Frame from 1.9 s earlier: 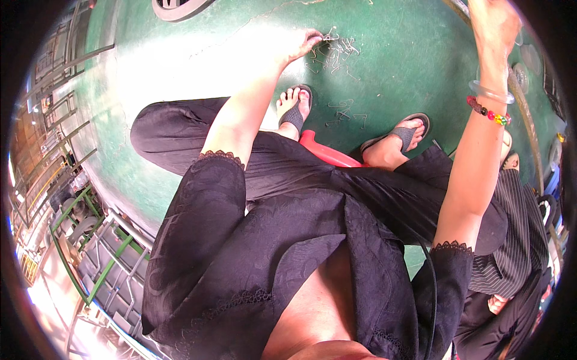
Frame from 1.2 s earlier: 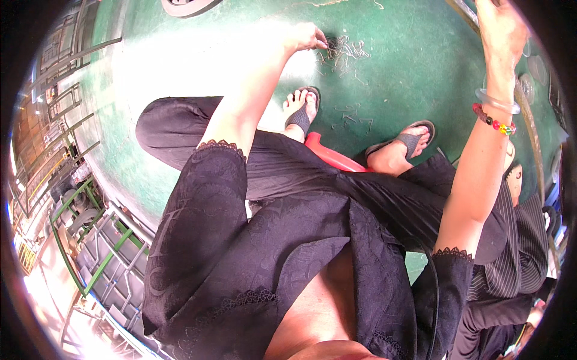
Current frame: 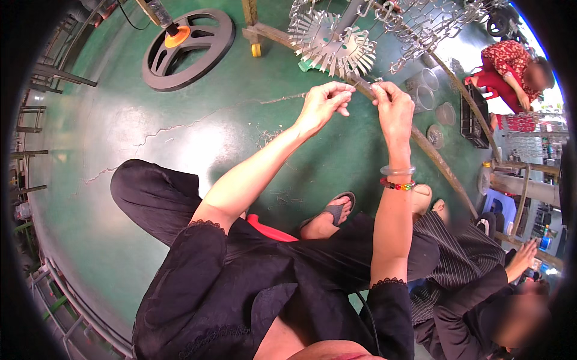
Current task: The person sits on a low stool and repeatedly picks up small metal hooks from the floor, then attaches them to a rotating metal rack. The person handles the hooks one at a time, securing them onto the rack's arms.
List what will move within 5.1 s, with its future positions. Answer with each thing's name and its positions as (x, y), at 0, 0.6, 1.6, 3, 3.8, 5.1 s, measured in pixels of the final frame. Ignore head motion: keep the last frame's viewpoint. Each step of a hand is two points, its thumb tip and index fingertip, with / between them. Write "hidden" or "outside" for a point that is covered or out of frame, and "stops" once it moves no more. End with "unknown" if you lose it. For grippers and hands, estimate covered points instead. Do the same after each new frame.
small metal hook: (371, 86) (364, 96) (347, 67) (345, 77) hidden hidden
thin bent wire: (354, 88) (358, 99) (341, 69) hidden hidden hidden
left hand: (348, 97)/(351, 93) (357, 105)/(360, 103) (335, 68)/(337, 68) (334, 73)/(337, 71) (326, 76)/(330, 68) (279, 54)/(297, 49)
right hand: (376, 87)/(376, 88) (365, 96)/(366, 95) (353, 62)/(357, 63) (352, 64)/(356, 62) (347, 81)/(352, 73) (352, 68)/(352, 66)

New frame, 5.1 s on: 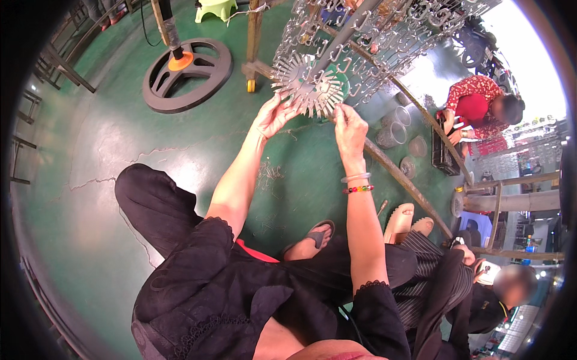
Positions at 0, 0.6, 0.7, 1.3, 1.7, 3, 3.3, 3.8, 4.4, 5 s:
metal rack with spoked disc: (312, 79) (324, 86) (328, 88) (328, 84) (318, 75) hidden hidden hidden (322, 81) (322, 81)
small metal hook: hidden hidden hidden hidden hidden (336, 151) (344, 160) (350, 164) (333, 158) (331, 153)
thin bent wire: hidden hidden hidden hidden hidden hidden hidden (259, 187) (289, 161) (334, 136)
left hand: (277, 93)/(292, 89) (286, 81)/(303, 85) (290, 80)/(306, 85) (284, 76)/(299, 85) (328, 110)/(325, 101) (327, 158)/(330, 156) (267, 209)/(268, 208) (263, 196)/(258, 193) (286, 168)/(285, 170) (334, 139)/(332, 138)
right hand: (338, 109)/(338, 107) (334, 113)/(333, 111) (333, 113)/(332, 111) (324, 113)/(327, 110) (321, 119)/(324, 114) (339, 156)/(340, 147) (348, 165)/(349, 160) (354, 169)/(358, 162) (335, 164)/(340, 155) (337, 159)/(348, 144)

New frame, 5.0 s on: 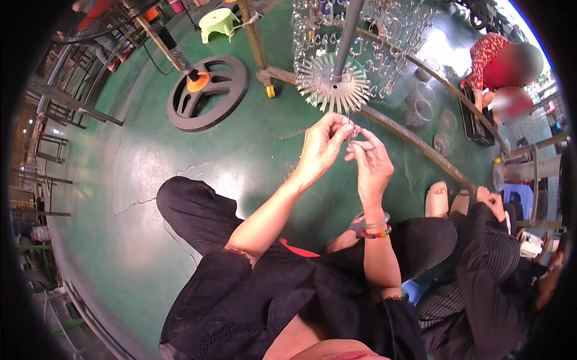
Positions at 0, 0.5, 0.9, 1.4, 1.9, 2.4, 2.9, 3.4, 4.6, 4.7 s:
small metal hook: (351, 139) (336, 90) (332, 95) (337, 112) (333, 117) (333, 107) (331, 106) (342, 107) stops
left hand: (350, 125)/(349, 125) (322, 90)/(322, 88) (331, 80)/(332, 81) (340, 100)/(342, 100) (337, 107)/(337, 107) (334, 93)/(335, 93) (334, 97)/(331, 95) (340, 100)/(339, 97) (337, 114)/(342, 118) (331, 112)/(338, 116)
right hand: (358, 144)/(366, 128) (341, 72)/(348, 63) (348, 73)/(349, 70) (352, 92)/(349, 87) (347, 76)/(349, 76) (347, 78)/(344, 77) (345, 88)/(335, 84) (343, 116)/(351, 103) (345, 115)/(344, 108) (340, 111)/(341, 106)

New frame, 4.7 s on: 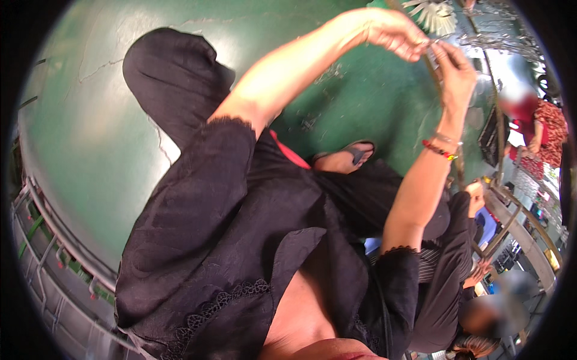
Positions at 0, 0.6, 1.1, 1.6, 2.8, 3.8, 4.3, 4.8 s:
small metal hook: (430, 42) (436, 38) (446, 39) (444, 38) (434, 24) (423, 33) (426, 15) (422, 24)
thin bent wire: hidden hidden hidden (327, 46) (425, 22) (416, 32) hidden hidden
left hand: (419, 37)/(421, 45) (306, 43)/(308, 39) (310, 61)/(312, 58) (324, 52)/(325, 49) (420, 20)/(422, 21) (407, 21)/(411, 25) (411, 3)/(413, 9) (415, 12)/(416, 17)
right hand: (430, 43)/(432, 40) (433, 38)/(438, 42) (441, 39)/(445, 40) (440, 40)/(441, 42) (439, 24)/(438, 26) (427, 30)/(428, 34) (431, 14)/(434, 18) (428, 19)/(432, 23)

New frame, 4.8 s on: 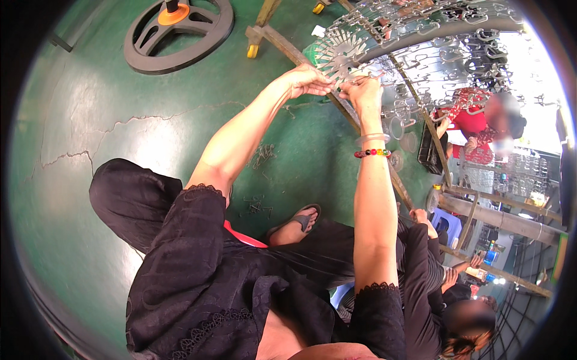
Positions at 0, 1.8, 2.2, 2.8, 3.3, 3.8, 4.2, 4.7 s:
small metal hook: hidden hidden hidden hidden hidden hidden (354, 96) (342, 108)
left hand: (330, 79)/(332, 81) (316, 79)/(319, 77) (316, 79)/(318, 77) (301, 86)/(304, 87) (260, 176)/(262, 173) (254, 197)/(253, 193) (253, 195)/(254, 191) (328, 108)/(329, 106)
right hand: (342, 83)/(346, 86) (350, 92)/(351, 91) (346, 90)/(347, 89) (355, 93)/(359, 93) (357, 95)/(359, 93) (354, 93)/(356, 91) (351, 100)/(352, 100) (345, 113)/(343, 112)

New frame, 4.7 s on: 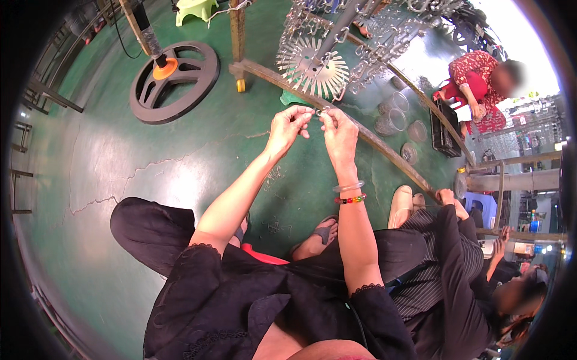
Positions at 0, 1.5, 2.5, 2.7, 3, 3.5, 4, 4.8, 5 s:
small metal hook: (322, 112) (314, 97) (309, 97) (308, 97) (311, 97) (310, 98) (309, 98) (308, 97) (303, 93)
thin bent wire: (315, 112) (309, 93) hidden hidden hidden hidden hidden hidden hidden
left hand: (309, 115)/(312, 114) (299, 89)/(303, 88) (299, 88)/(305, 89) (298, 89)/(303, 91) (300, 88)/(305, 91) (300, 90)/(305, 92) (300, 92)/(306, 93) (297, 92)/(303, 94) (294, 91)/(299, 91)
right hand: (326, 115)/(325, 115) (318, 93)/(320, 94) (313, 90)/(319, 90) (313, 88)/(319, 87) (318, 93)/(322, 93) (315, 92)/(320, 92) (317, 93)/(320, 91) (314, 88)/(317, 94) (310, 90)/(311, 92)

